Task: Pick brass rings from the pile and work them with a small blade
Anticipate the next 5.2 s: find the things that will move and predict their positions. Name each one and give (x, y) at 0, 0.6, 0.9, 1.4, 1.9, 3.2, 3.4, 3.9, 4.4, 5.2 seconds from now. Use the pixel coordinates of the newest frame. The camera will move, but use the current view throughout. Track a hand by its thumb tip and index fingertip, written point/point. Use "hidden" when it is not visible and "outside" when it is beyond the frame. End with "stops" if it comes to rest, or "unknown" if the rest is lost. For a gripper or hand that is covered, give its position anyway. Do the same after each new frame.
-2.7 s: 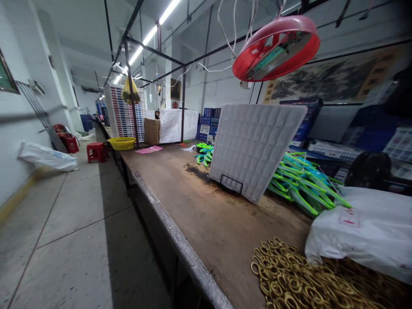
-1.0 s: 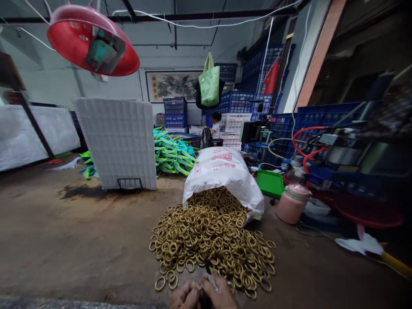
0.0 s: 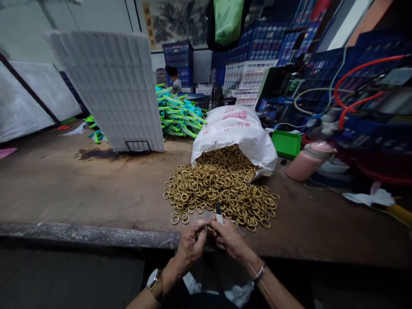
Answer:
small blade with white handle: (219, 215) (216, 219) (216, 220) (216, 221) (207, 232) (201, 211) (202, 222) (207, 219) (209, 218) (204, 230)
brass ring: (207, 227) (205, 227) (204, 227) (204, 228) (200, 231) (186, 242) hidden hidden hidden hidden
left hand: (205, 230)/(211, 224) (205, 227)/(205, 232) (205, 228)/(204, 236) (203, 227)/(202, 235) (202, 227)/(199, 236) (189, 222)/(189, 231) (193, 221)/(195, 227) (196, 227)/(198, 235) (198, 226)/(199, 234) (195, 225)/(194, 234)
right hand: (209, 219)/(212, 222) (208, 221)/(210, 231) (208, 222)/(210, 230) (210, 223)/(210, 231) (215, 239)/(206, 236) (203, 214)/(198, 212) (201, 222)/(195, 222) (201, 222)/(203, 232) (201, 221)/(202, 230) (208, 236)/(202, 236)

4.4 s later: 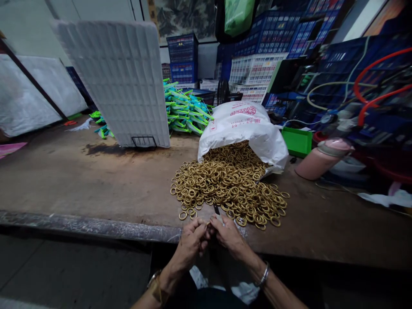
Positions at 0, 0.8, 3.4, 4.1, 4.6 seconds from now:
small blade with white handle: (218, 215) (212, 226) (217, 211) (232, 219) (227, 219)
brass ring: hidden hidden (211, 211) (218, 225) (218, 226)
right hand: (210, 217)/(211, 227) (217, 233)/(211, 233) (214, 211)/(211, 213) (221, 220)/(221, 228) (220, 220)/(221, 228)

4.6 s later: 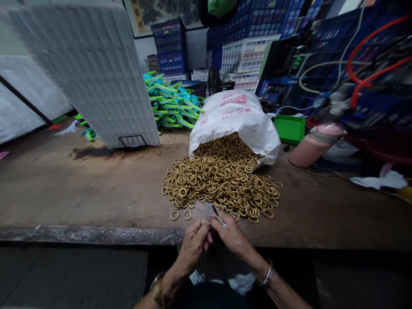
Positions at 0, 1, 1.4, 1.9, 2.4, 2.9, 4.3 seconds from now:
small blade with white handle: (218, 216) (209, 227) (208, 228) (194, 214) (188, 211) (203, 222) (200, 230)
brass ring: (209, 224) (200, 226) (200, 226) (191, 237) (178, 251) hidden hidden
brass ring: (187, 215) (187, 215) (187, 215) (187, 215) (190, 221) (194, 227) (190, 232)
left hand: (207, 221)/(210, 236) (199, 222)/(200, 230) (198, 225)/(198, 234) (189, 234)/(197, 242) (182, 228)/(182, 236) (193, 223)/(193, 233) (190, 227)/(192, 231)
right hand: (211, 218)/(213, 226) (217, 235)/(209, 232) (217, 236)/(207, 232) (199, 217)/(196, 214) (197, 218)/(192, 210) (198, 222)/(198, 227) (209, 238)/(201, 236)

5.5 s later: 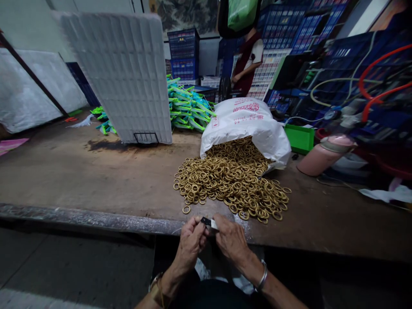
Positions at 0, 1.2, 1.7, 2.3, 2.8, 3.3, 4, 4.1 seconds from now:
small blade with white handle: (210, 223) (186, 208) (209, 207) (221, 210) (225, 212) (217, 225) (211, 213) (205, 205)
brass ring: (203, 223) (177, 235) hidden hidden hidden hidden hidden hidden
brass ring: (186, 209) hidden hidden hidden (216, 223) (212, 223) (215, 229) (203, 224)
left hand: (205, 219)/(204, 227) (174, 219)/(177, 228) unknown
right hand: (223, 231)/(214, 227) (195, 211)/(188, 205) (202, 212)/(201, 212) (210, 215)/(212, 223) (216, 216)/(218, 227) (219, 227)/(215, 231) (217, 217)/(211, 216) (210, 210)/(205, 206)

